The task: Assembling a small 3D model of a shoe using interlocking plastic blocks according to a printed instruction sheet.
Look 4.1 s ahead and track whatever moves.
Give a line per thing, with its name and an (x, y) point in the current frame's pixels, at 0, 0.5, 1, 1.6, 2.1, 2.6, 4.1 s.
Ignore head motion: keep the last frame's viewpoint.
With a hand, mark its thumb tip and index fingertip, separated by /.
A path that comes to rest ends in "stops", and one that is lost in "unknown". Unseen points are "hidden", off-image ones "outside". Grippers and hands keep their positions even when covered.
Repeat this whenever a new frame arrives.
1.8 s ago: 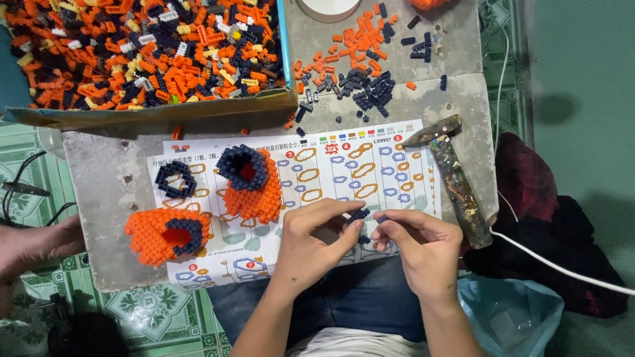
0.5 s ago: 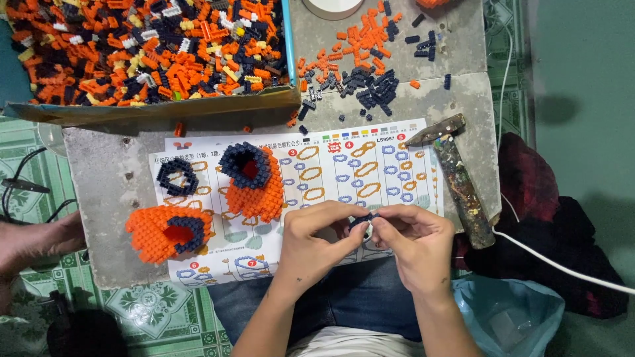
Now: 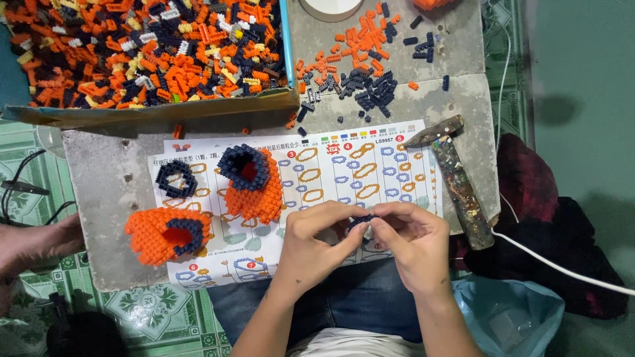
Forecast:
partly built navy block ring: (359, 224) (358, 223) (354, 204) (357, 208) stops
small navy block: hidden hidden (386, 112) (377, 199) (371, 199) stops
left hand: (366, 224)/(368, 215) (364, 222)/(366, 213) (367, 210)/(365, 198) (365, 205)/(360, 198) stops
right hand: (373, 222)/(375, 211) (369, 222)/(372, 211) (389, 115)/(393, 107) (383, 205)/(381, 200) (378, 206)/(376, 200) stops

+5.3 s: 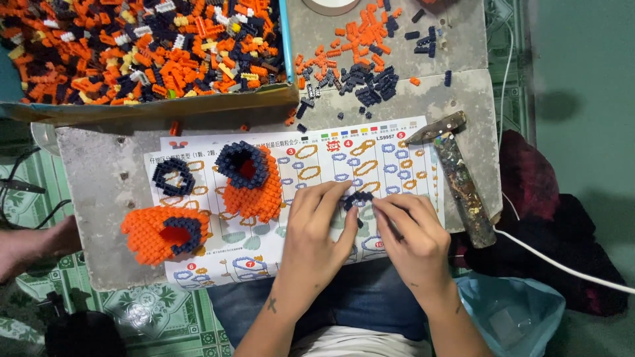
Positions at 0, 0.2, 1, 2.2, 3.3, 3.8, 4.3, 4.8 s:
short navy block: hidden hidden hidden (375, 145) (399, 224) (392, 210) (379, 211) (384, 210)
left hand: (353, 208)/(349, 183) (359, 222)/(353, 192) (352, 218)/(347, 201) (354, 213)/(346, 203) stops
right hand: (376, 207)/(376, 201) (377, 206)/(377, 202) (383, 205)/(383, 197) (378, 156)/(377, 145) (398, 225)/(405, 217) (395, 218)/(394, 211) (380, 220)/(383, 214) (387, 218)/(389, 210)

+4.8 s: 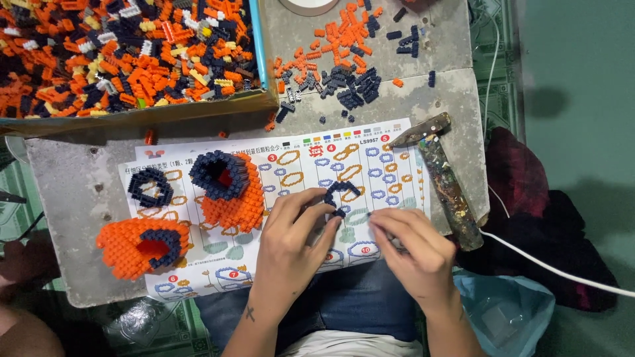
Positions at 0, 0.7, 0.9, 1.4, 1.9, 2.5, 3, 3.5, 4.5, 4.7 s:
short navy block: (370, 215) (373, 183) (373, 174) (375, 149) stops
tiny navy block: (343, 114) (345, 113) (357, 131) (379, 227) (357, 223) (342, 212) stops
right hand: (373, 223)/(374, 216) (355, 121)/(359, 111) (364, 138)/(361, 135) (384, 236)/(384, 228) (361, 237)/(359, 227) (351, 222)/(348, 214) stops

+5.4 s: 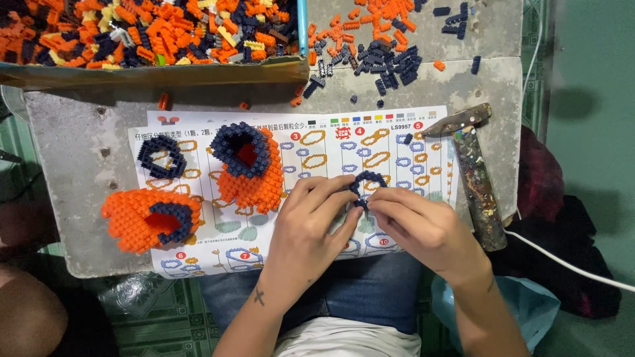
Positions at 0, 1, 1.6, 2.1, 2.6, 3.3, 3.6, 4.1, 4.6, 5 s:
short navy block: (408, 139) (408, 139) (408, 139) (408, 139) (408, 139) (408, 139) (408, 139) (408, 140) (415, 132) (421, 125)
right hand: (376, 213)/(373, 205) (372, 218)/(371, 208) (375, 217)/(376, 208) (377, 215)/(369, 206) (373, 225)/(369, 205) (412, 215)/(414, 202) (409, 209)/(411, 197) (410, 148)/(418, 127) (392, 104)/(398, 89) (384, 93)/(392, 90)

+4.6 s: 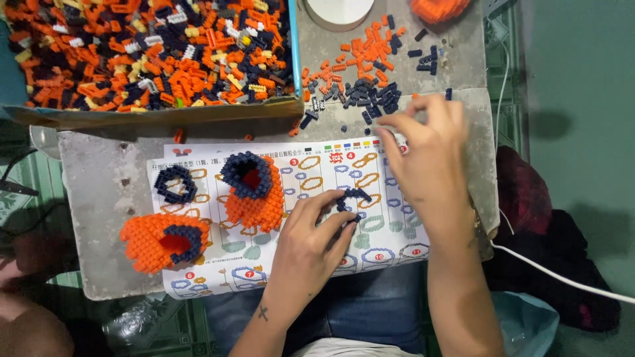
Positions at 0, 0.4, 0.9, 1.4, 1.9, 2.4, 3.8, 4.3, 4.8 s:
partly built navy block ring: (352, 202) (352, 203) (352, 203) (363, 206) (363, 207) (364, 201) (366, 195) (368, 198) (375, 201)
short navy block: (399, 154) (404, 148) (410, 141) stops
tiny navy block: (367, 131) (367, 122) (407, 226) (382, 232) (388, 236) (391, 229) (393, 225) stops
left hand: (353, 225)/(349, 214) (352, 226)/(349, 214) (354, 228)/(349, 214) (354, 226)/(355, 213) (356, 226)/(352, 213) (362, 221)/(354, 212) (356, 215)/(352, 205) (366, 219)/(362, 204) (366, 221)/(365, 204)
right hand: (377, 131)/(381, 118) (370, 122)/(376, 119) (406, 233)/(408, 223) (389, 239)/(390, 228) (393, 242)/(394, 234) (395, 236)/(396, 232) (396, 231)/(399, 225) (401, 240)/(394, 221) (400, 236)/(396, 227)

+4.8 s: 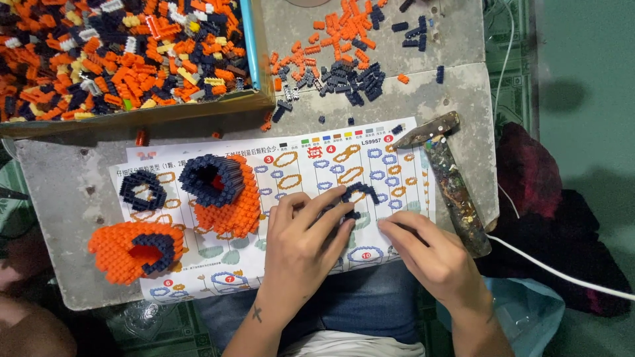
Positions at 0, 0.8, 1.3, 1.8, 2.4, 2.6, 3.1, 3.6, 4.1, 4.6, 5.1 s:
partly built navy block ring: (359, 198) (359, 199) (358, 199) (359, 198) (359, 199) (359, 199) (358, 198) (354, 201) (340, 201) (337, 206) (338, 207)
tiny navy block: (379, 222) (360, 219) (359, 216) hidden hidden hidden hidden hidden hidden hidden hidden
left hand: (351, 220)/(349, 203) (350, 219)/(350, 201) (350, 219)/(349, 201) (352, 221)/(349, 203) (352, 220)/(349, 203) (353, 220)/(350, 203) (353, 220)/(349, 202) (357, 223)/(346, 202) (350, 216)/(331, 208) (348, 216)/(327, 184) (350, 219)/(328, 184)
right hand: (388, 235)/(384, 226) (368, 230)/(366, 221) (366, 227)/(366, 220) (371, 225)/(364, 213) (379, 227)/(364, 213) (379, 226)/(365, 214) (365, 233)/(360, 219) (385, 208)/(379, 195) (345, 122)/(345, 109) (309, 103)/(306, 88) (330, 107)/(328, 107)

